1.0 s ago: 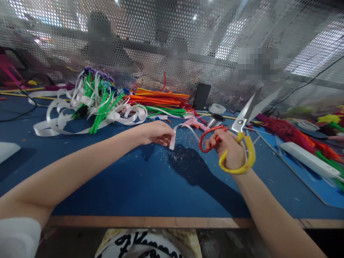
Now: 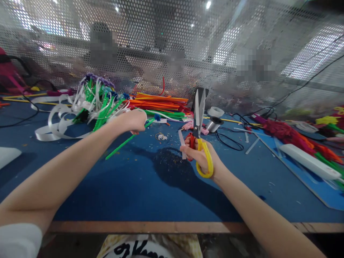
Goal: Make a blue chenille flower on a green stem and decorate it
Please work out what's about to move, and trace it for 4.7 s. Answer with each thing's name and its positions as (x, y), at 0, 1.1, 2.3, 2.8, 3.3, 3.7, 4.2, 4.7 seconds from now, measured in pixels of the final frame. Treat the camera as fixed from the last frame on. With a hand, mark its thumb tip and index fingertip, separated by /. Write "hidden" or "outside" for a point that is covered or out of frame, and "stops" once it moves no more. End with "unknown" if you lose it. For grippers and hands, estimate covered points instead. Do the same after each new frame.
scissors with red and yellow handles: (198, 134) (199, 136) hidden (201, 150) hidden hidden hidden (199, 152)
white ribbon piece: (182, 141) (176, 135) (169, 133) (164, 129) stops
blue chenille flower on green stem: (131, 138) (125, 126) stops
left hand: (141, 131)/(139, 134) (179, 133)/(180, 134) (172, 135)/(170, 138) (167, 132)/(166, 134) (169, 133)/(168, 136) stops

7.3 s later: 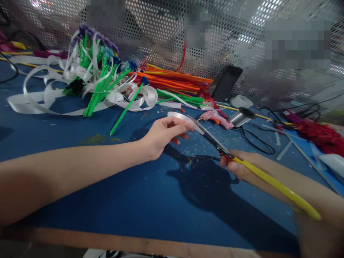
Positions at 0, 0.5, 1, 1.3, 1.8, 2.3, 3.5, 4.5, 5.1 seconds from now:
white ribbon piece: (186, 118) (186, 119) (186, 119) (186, 119) (186, 119) (185, 118) (187, 123) stops
left hand: (194, 125)/(187, 129) (194, 126)/(188, 130) (192, 127)/(189, 131) (192, 127)/(188, 131) (194, 125)/(189, 131) (194, 125)/(190, 131) (196, 131)/(189, 135) (199, 136)/(194, 140) (195, 131)/(189, 136)
right hand: (224, 166)/(223, 170) (224, 167)/(223, 170) (225, 168)/(225, 171) (226, 168)/(228, 172) (228, 168)/(234, 174) (228, 167)/(235, 173) (231, 172)/(230, 173) (228, 173)/(230, 175) (224, 170)/(229, 172)

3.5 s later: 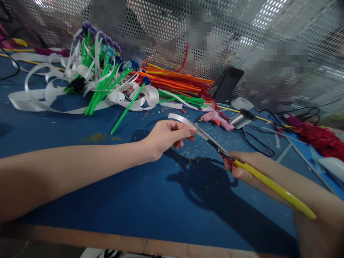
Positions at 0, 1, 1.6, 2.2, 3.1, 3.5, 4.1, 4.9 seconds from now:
right hand: (231, 173)/(230, 174) (229, 174)/(230, 176) (225, 172)/(229, 173) (221, 170)/(221, 170) unknown

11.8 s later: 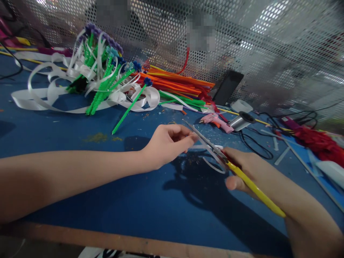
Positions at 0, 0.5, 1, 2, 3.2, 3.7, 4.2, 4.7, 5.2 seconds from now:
scissors with red and yellow handles: (232, 160) (250, 156) (207, 112) (184, 106) stops
white ribbon piece: (199, 147) (186, 158) (178, 152) (192, 140) (160, 159) (153, 160) (145, 174) (145, 175) (142, 176)
narrow white ribbon strip: hidden (224, 164) (216, 171) (222, 161) (192, 98) hidden hidden hidden hidden
pink glue gun: (215, 120) (215, 120) (215, 120) (215, 120) (215, 120) (219, 119) (224, 118) (242, 108) (221, 140)
left hand: (197, 138)/(194, 143) (177, 127)/(177, 131) (179, 128)/(178, 129) (204, 105)/(206, 109) (190, 135)/(191, 140) (189, 152)/(187, 155) (190, 157)/(187, 157) (185, 157)/(184, 160) (182, 159)/(182, 160)

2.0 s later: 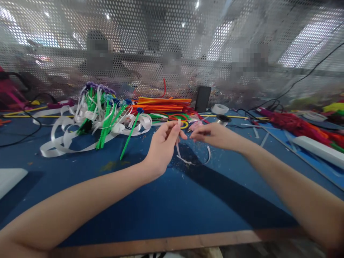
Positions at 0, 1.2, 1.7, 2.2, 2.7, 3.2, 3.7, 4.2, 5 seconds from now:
white ribbon piece: (178, 149) (162, 170) (156, 172) (153, 185) (153, 185) (151, 187) stops
narrow white ribbon strip: (207, 159) (175, 116) hidden hidden hidden hidden hidden hidden hidden
pink glue gun: (197, 126) (197, 126) (201, 127) (202, 126) (208, 118) (203, 143) (199, 145) stops
left hand: (178, 125)/(181, 127) (180, 145)/(182, 149) (182, 158)/(182, 161) (184, 162)/(183, 163) (180, 163)/(181, 166) (179, 165)/(179, 166) stops
right hand: (192, 136)/(191, 140) (186, 114)/(185, 116) (201, 130)/(206, 132) (203, 131)/(206, 130) (214, 124)/(214, 119) (207, 149)/(211, 148) (204, 150)/(209, 152) (206, 150)/(209, 151) (211, 148)/(202, 140)

